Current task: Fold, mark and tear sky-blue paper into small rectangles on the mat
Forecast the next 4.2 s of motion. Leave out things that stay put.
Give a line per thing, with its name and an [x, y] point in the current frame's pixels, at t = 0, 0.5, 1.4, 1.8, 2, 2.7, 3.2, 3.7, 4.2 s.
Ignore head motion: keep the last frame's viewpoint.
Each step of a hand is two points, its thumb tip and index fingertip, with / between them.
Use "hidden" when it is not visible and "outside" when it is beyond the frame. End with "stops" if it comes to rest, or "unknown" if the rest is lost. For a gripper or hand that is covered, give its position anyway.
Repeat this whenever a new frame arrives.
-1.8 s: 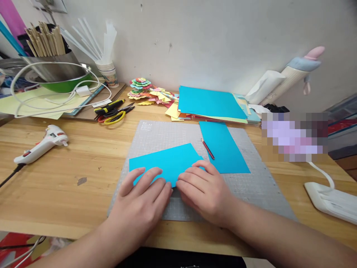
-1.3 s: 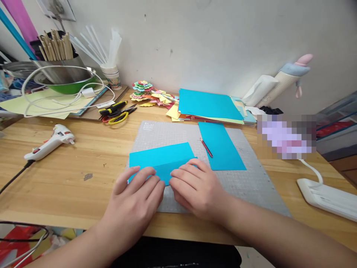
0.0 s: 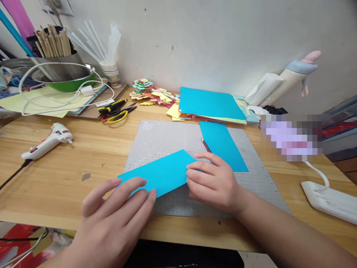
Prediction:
sky-blue paper sheet: [159, 174] [155, 180] [156, 176] [167, 175] [165, 174] [168, 166] [183, 177] [169, 167] [173, 187]
left hand: [146, 210]/[158, 200] [114, 209]/[135, 199] [176, 196]/[176, 198] [143, 199]/[144, 203] [123, 206]/[124, 208] [128, 167]/[124, 149] [151, 155]/[146, 142] [138, 161]/[123, 141] [155, 151]/[157, 155]
right hand: [188, 182]/[190, 190] [208, 172]/[200, 162] [195, 194]/[181, 189] [199, 182]/[190, 182] [200, 179]/[189, 181] [199, 159]/[191, 160] [200, 156]/[169, 162] [197, 160]/[194, 156] [204, 154]/[200, 153]

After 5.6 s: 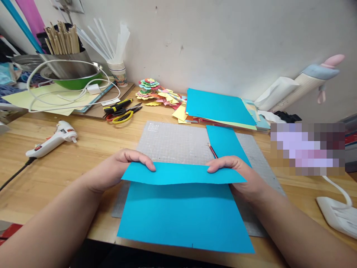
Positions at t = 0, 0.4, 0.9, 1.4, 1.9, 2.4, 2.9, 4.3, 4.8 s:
sky-blue paper sheet: [184, 205] [185, 217] [177, 219] [176, 214] [175, 222] [161, 222] [170, 225] [179, 211] [170, 200]
left hand: [149, 170]/[153, 169] [128, 180]/[142, 182] [170, 206]/[156, 201] [171, 199]/[159, 201] [171, 199]/[154, 204] [161, 199]/[140, 199] [182, 185]/[180, 191] [128, 190]/[118, 194] [146, 173]/[143, 184]
right hand: [211, 174]/[208, 172] [210, 191]/[207, 189] [213, 202]/[203, 206] [207, 180]/[199, 181] [180, 191]/[186, 200] [215, 163]/[224, 176] [195, 186]/[201, 193] [209, 170]/[214, 179] [204, 170]/[209, 177]

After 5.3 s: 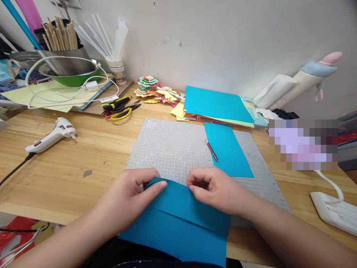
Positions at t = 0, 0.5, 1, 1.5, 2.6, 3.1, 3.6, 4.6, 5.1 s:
sky-blue paper sheet: [178, 221] [150, 206] [152, 176] [187, 214] [179, 182] [178, 167] [195, 179] [177, 189] [179, 193]
left hand: [167, 182]/[153, 198] [130, 168]/[117, 183] [116, 156]/[112, 160] [151, 161]/[155, 161] [162, 153]/[164, 143] [171, 160]/[172, 143] [131, 118]/[128, 106] [166, 155]/[167, 149] [165, 152]/[170, 144]
right hand: [194, 192]/[194, 195] [204, 189]/[206, 190] [205, 192]/[183, 166] [198, 164]/[182, 169] [196, 158]/[201, 165] [198, 152]/[204, 159] [218, 170]/[208, 167] [198, 149]/[202, 137] [200, 147]/[199, 144]

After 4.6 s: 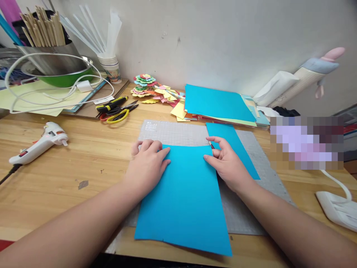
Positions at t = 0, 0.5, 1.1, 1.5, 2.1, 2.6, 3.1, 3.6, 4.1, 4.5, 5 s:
sky-blue paper sheet: [183, 197] [185, 201] [183, 198] [182, 179] [180, 180] [183, 182] [185, 182] [184, 170] [188, 174] [186, 172] [195, 178]
left hand: [169, 159]/[169, 153] [168, 157]/[172, 147] [167, 156]/[171, 147] [169, 155]/[172, 141] [170, 156]/[172, 142] [169, 156]/[172, 143] [170, 156]/[172, 143] [169, 156]/[171, 142] [168, 157]/[170, 143] [168, 159]/[170, 144] [164, 168]/[167, 152]
right hand: [203, 153]/[206, 139] [205, 150]/[203, 147] [206, 150]/[209, 146] [206, 148]/[210, 143] [206, 151]/[207, 147] [205, 152]/[209, 150] [206, 153]/[212, 151] [205, 156]/[211, 154] [207, 159]/[214, 158] [205, 185]/[211, 184] [211, 191]/[215, 193]

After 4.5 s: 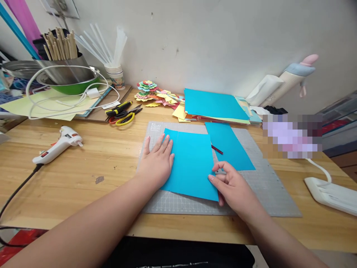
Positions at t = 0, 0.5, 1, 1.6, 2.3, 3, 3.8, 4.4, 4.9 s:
sky-blue paper sheet: [190, 165] [198, 170] [214, 145] [183, 147] [180, 152] [180, 152] [180, 152] [182, 151] [205, 133]
narrow sky-blue paper strip: hidden [168, 158] [165, 159] [176, 173] [177, 183] [166, 119] [183, 107] stops
short red pencil: [217, 150] [217, 150] [217, 150] [217, 150] [217, 150] [217, 150] [218, 146] [228, 142] [229, 145]
left hand: [174, 154]/[174, 142] [170, 162]/[172, 148] [153, 144]/[152, 131] [169, 156]/[169, 147] [174, 159]/[174, 155] [165, 124]/[164, 131] [183, 103]/[178, 103] [177, 136]/[171, 126] [182, 139]/[186, 143]
right hand: [207, 175]/[213, 174] [213, 180]/[217, 182] [230, 164]/[225, 156] [197, 164]/[190, 154] [191, 159]/[189, 153] [196, 158]/[192, 154] [223, 148]/[220, 145] [229, 145]/[225, 140] [232, 163]/[229, 133]

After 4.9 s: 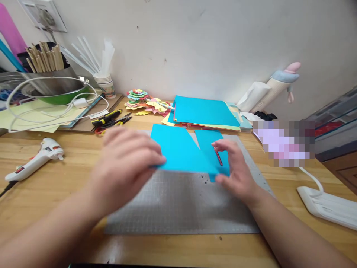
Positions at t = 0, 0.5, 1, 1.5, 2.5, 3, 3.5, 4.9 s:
sky-blue paper sheet: [178, 151] [167, 169] [166, 165] [166, 163] [161, 170] stops
left hand: [157, 156]/[160, 161] [153, 180]/[161, 172] [162, 185]/[181, 181] [166, 187]/[182, 178] [162, 190]/[178, 189] [163, 192]/[179, 190] [167, 194]/[176, 192] [169, 194]/[175, 192]
right hand: [214, 178]/[212, 145] [180, 174]/[184, 184] [174, 161]/[179, 162] [175, 157]/[178, 158] [174, 163]/[178, 164] [177, 159]/[177, 160] [178, 159]/[177, 158] [180, 157]/[178, 158]

